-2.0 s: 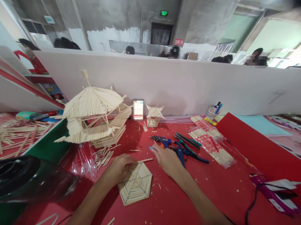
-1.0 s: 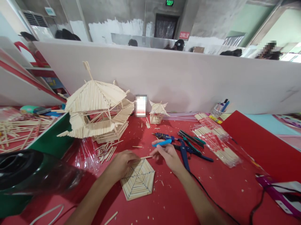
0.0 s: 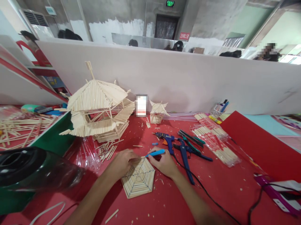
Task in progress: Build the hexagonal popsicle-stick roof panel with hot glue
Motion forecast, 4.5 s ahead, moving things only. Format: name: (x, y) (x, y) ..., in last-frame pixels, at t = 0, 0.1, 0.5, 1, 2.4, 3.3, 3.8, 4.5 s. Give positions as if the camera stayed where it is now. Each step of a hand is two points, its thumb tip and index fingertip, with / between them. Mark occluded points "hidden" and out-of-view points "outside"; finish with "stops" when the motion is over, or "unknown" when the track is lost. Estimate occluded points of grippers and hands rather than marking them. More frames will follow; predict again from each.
blue marker pen: (157, 153) (157, 153) (157, 152) (157, 151) (163, 147) (154, 154) (159, 152) (159, 153)
small blue marker cap: (155, 144) (155, 144) (155, 144) (155, 144) (156, 141) (140, 151) (139, 148) (144, 153)
thin wooden stick: (142, 157) (142, 157) (142, 157) (142, 157) (147, 154) (142, 140) (141, 138) (146, 142)
left hand: (134, 159)/(141, 159) (134, 159)/(141, 160) (134, 159)/(140, 160) (134, 159)/(140, 160) (135, 157)/(140, 160) (137, 151)/(140, 149) (138, 149)/(138, 146) (142, 155)/(141, 149)
right hand: (149, 156)/(149, 158) (150, 155)/(149, 158) (150, 155)/(149, 157) (150, 155)/(149, 157) (158, 143)/(155, 142) (147, 153)/(144, 147) (150, 149)/(148, 150) (151, 151)/(144, 150)

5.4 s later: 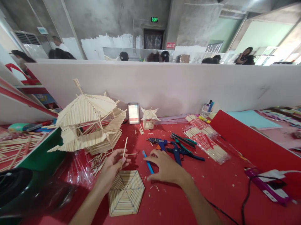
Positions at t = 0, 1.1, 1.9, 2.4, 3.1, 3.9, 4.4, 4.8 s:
blue marker pen: (148, 163) (146, 156) stops
thin wooden stick: (125, 149) (125, 155) (126, 157) (128, 157) (127, 158) (124, 163) stops
dark blue long-handled cutters: (180, 153) (180, 158) (155, 152) (138, 169) (137, 167) (134, 168) (135, 168) (132, 165)
left hand: (127, 157)/(126, 151) (127, 156)/(129, 155) (128, 158)/(127, 153) (127, 158)/(128, 148) (129, 159)/(127, 144) (127, 163)/(129, 149) stops
right hand: (148, 179)/(144, 160) (176, 158)/(183, 152) (156, 144)/(152, 143) (138, 165)/(135, 165) (137, 164)/(133, 163) (136, 168)/(132, 167) (135, 168)/(135, 171) (135, 167)/(140, 168)

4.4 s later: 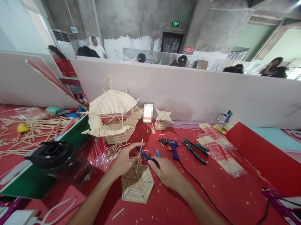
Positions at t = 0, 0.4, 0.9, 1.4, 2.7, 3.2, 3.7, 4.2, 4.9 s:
thin wooden stick: (140, 155) (139, 155) (138, 157) (139, 156) (144, 160) (141, 162) stops
dark blue long-handled cutters: (150, 160) (147, 157) (145, 157) (145, 156) (184, 158) stops
left hand: (143, 156)/(145, 144) (142, 157)/(145, 144) (140, 158)/(144, 147) (142, 156)/(144, 145) (143, 160)/(146, 160) (136, 155)/(140, 157) (134, 161)/(138, 166) stops
right hand: (150, 160)/(147, 164) (148, 160)/(151, 163) (148, 159)/(150, 165) (149, 157)/(149, 161) (155, 162)/(152, 156) (147, 163)/(145, 165) (148, 164)/(146, 167) (151, 164)/(145, 166) (147, 168)/(146, 168)

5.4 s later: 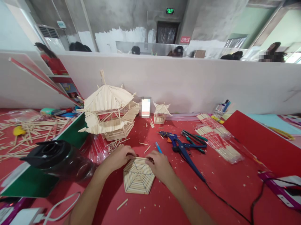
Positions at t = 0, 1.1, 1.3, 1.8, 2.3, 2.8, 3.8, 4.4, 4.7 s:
thin wooden stick: (142, 158) (142, 158) (143, 157) (142, 159) (142, 159) (143, 158) (146, 154) (141, 149) (140, 146)
dark blue long-handled cutters: (183, 149) (183, 149) (183, 149) (183, 149) (183, 149) (183, 149) (183, 149) (185, 145) (171, 151)
left hand: (134, 155)/(137, 159) (135, 157)/(136, 159) (135, 155)/(137, 158) (132, 158)/(137, 160) (133, 158)/(136, 161) (133, 158)/(136, 161) (146, 157)/(145, 162) (145, 148)/(143, 149) (142, 145)/(141, 145)
right hand: (146, 161)/(144, 160) (145, 164)/(144, 157) (147, 162)/(145, 156) (148, 158)/(146, 160) (152, 157)/(147, 160) (151, 157)/(148, 160) (149, 153)/(147, 151) (184, 149)/(190, 142) (167, 144)/(163, 146)

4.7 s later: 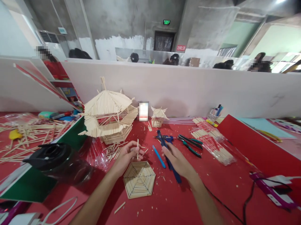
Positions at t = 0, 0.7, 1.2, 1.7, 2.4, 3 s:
dark blue long-handled cutters: (168, 154) (148, 154) (147, 154) (146, 152) stops
right hand: (163, 147)/(161, 149) (147, 153)/(143, 155) (147, 153)/(143, 157) (147, 153)/(145, 159) (147, 153)/(145, 159) (148, 156)/(146, 157)

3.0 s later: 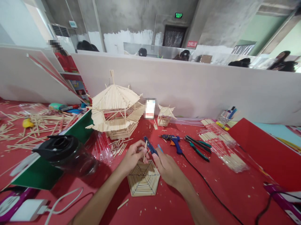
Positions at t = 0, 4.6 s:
thin wooden stick: (145, 151) (151, 154)
dark blue long-handled cutters: (152, 149) (194, 157)

